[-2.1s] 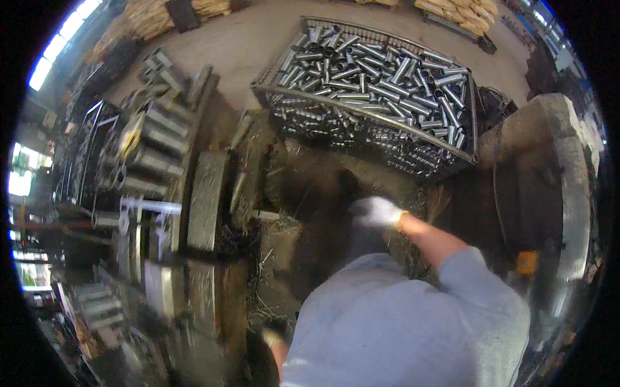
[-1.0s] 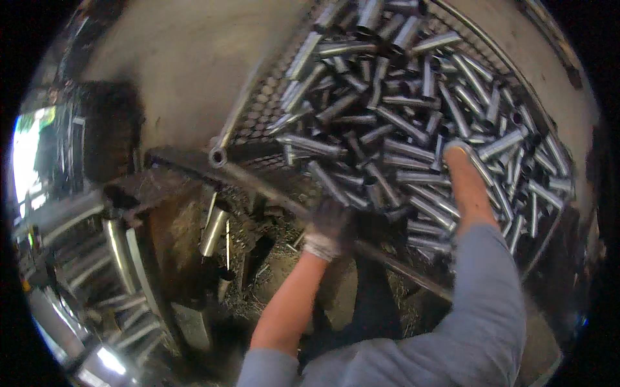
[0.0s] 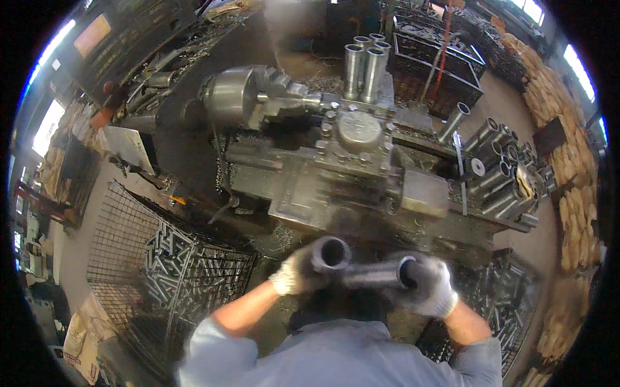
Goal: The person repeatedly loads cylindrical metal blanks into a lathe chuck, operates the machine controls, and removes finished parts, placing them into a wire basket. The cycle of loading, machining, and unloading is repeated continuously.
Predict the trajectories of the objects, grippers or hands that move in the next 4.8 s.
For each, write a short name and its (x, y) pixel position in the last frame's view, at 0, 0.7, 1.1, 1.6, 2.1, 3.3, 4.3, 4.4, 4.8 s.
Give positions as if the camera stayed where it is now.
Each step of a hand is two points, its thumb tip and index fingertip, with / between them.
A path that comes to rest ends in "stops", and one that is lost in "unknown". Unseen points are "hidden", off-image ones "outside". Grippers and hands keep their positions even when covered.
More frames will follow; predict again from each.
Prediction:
steel tube: (327, 256) (309, 183) (316, 190) (304, 172) stops
steel tube: (380, 274) (347, 206) stops
steel tube: (302, 101) (302, 101) (319, 107) (346, 106) (323, 59) (289, 223) (294, 202) stops
split metal sleeve half: hidden hidden hidden (358, 108) (340, 73) (289, 218) (293, 197) (290, 198) (294, 210)
lathe chuck: (242, 98) (242, 98) (242, 98) (248, 93) (255, 100) stops
left hand: (335, 277)/(336, 249) (320, 204)/(317, 177) (319, 208)/(321, 182) (257, 110)/(245, 83) (264, 96)/(268, 63) (284, 180)/(294, 168) (298, 211)/(297, 198) (301, 208)/(299, 199) (292, 198)/(291, 197)
right hand: (388, 291)/(392, 273) (369, 197)/(362, 172) (326, 121)/(327, 106) (372, 121)/(381, 110) (326, 91)/(325, 92) (267, 237)/(296, 221) (281, 228)/(311, 224) (281, 225)/(310, 219) (286, 237)/(305, 235)

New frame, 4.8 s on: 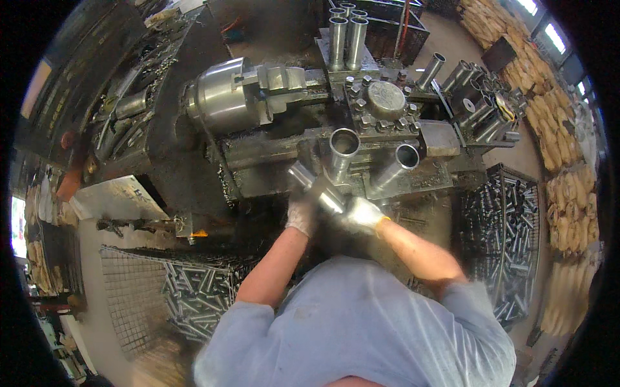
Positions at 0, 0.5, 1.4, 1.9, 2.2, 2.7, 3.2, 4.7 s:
steel tube: (395, 167) (395, 167) (395, 167) (395, 167) (395, 167) (395, 167) (395, 167) (374, 222)
steel tube: (317, 189) (408, 209) (281, 214) (287, 164) (312, 50) (314, 83) (314, 77) (317, 95)
split metal sleeve half: (323, 193) (319, 188) (318, 186) (292, 160) (323, 57) hidden hidden hidden
split metal sleeve half: hidden (302, 218) (270, 219) hidden hidden hidden hidden hidden
left hand: (319, 182)/(310, 182) (304, 199)/(305, 194) (239, 194)/(270, 182) (233, 163)/(256, 138) (247, 90)/(240, 64) (265, 181)/(258, 171) (190, 248)/(196, 247) (309, 306)/(297, 301)
right hand: (330, 221)/(340, 212) (390, 221)/(391, 202) (330, 201)/(332, 189) (276, 190)/(289, 157) (347, 62)/(334, 41) (327, 100)/(321, 87) (321, 91)/(313, 71) (361, 215)/(354, 194)

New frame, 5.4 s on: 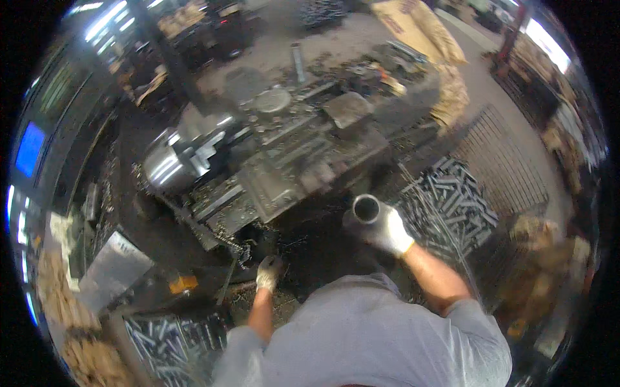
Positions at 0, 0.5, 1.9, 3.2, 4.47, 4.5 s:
steel tube: (364, 212) (312, 149) (312, 149) (312, 149) (217, 100) (225, 102)
steel tube: (235, 134) (235, 134) (231, 130) (444, 185) hidden hidden
left hand: (279, 259)/(278, 258) (190, 307)/(185, 317) (172, 145)/(154, 135) (251, 203)/(263, 191) (213, 234)/(215, 227) (217, 243)/(220, 238)
right hand: (351, 227)/(356, 202) (338, 167)/(325, 156) (243, 130)/(244, 129) (461, 205)/(468, 190) (244, 94)/(232, 86) (249, 91)/(240, 87)

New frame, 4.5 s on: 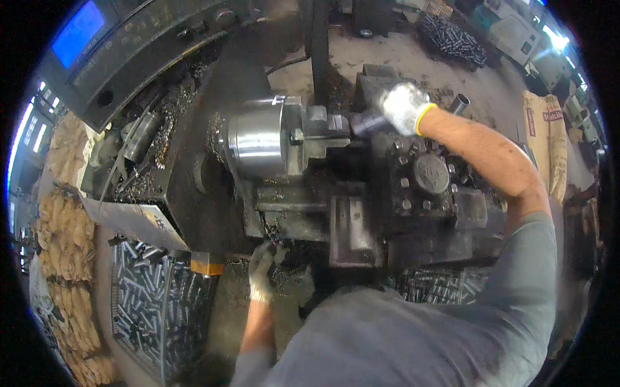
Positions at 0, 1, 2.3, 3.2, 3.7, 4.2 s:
steel tube: (370, 121) (351, 141) hidden hidden hidden hidden
left hand: (268, 252)/(271, 241) (198, 274)/(187, 274) outside outside outside outside
right hand: (398, 122)/(391, 109) (427, 150)/(424, 134) (273, 367)/(269, 362) outside unknown

